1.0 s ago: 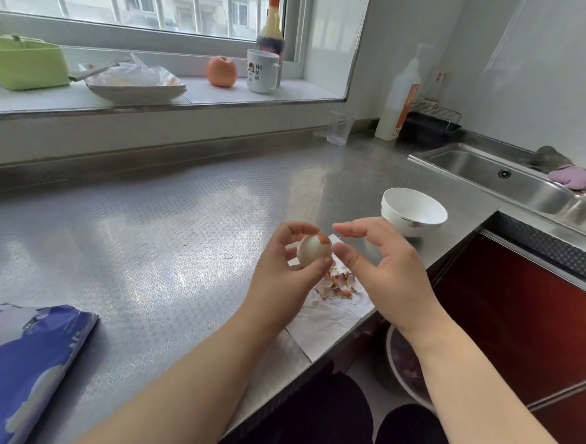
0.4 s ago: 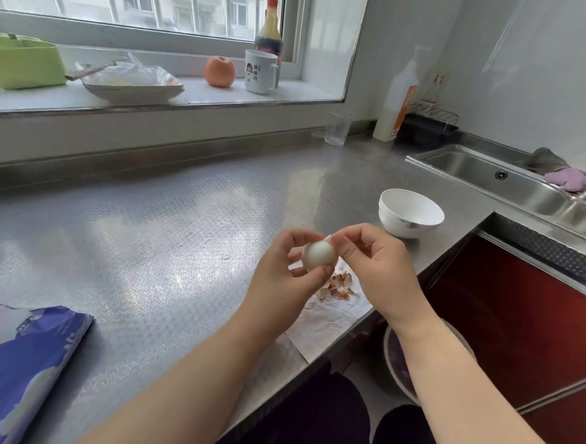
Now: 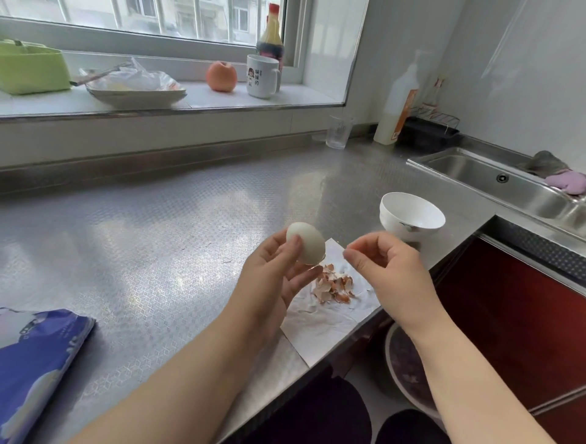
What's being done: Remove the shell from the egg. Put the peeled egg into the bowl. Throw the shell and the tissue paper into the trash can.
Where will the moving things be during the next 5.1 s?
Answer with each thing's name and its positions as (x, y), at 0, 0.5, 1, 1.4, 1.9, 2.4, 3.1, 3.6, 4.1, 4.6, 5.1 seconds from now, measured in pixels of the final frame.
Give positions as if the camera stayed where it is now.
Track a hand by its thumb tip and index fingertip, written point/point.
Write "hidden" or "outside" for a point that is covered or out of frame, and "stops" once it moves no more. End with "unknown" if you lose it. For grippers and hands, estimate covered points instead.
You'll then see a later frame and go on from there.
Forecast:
boiled egg: (307, 243) (309, 247) (318, 248) (365, 235) (404, 211) (396, 215) stops
white tissue paper with eggshell pieces: (328, 303) (328, 303) (328, 303) (328, 303) (328, 303) (328, 303) (335, 306) (344, 318) (350, 319) (489, 354) (550, 320)
left hand: (300, 236)/(306, 229) (305, 241)/(306, 234) (313, 262)/(329, 234) (317, 255)/(309, 221) (291, 260)/(304, 249) (270, 266)/(272, 252) (269, 260)/(288, 259) (301, 294)/(314, 270) (334, 281)/(332, 268) (407, 303)/(394, 301) (482, 303)/(484, 290)
right hand: (345, 251)/(347, 250) (316, 254)/(317, 232) (305, 264)/(325, 235) (356, 236)/(375, 227) (406, 211)/(415, 204) (365, 243)/(365, 246) (364, 269)/(360, 258) (361, 303)/(345, 273) (329, 294)/(327, 275) (390, 308)/(396, 295) (483, 308)/(480, 303)

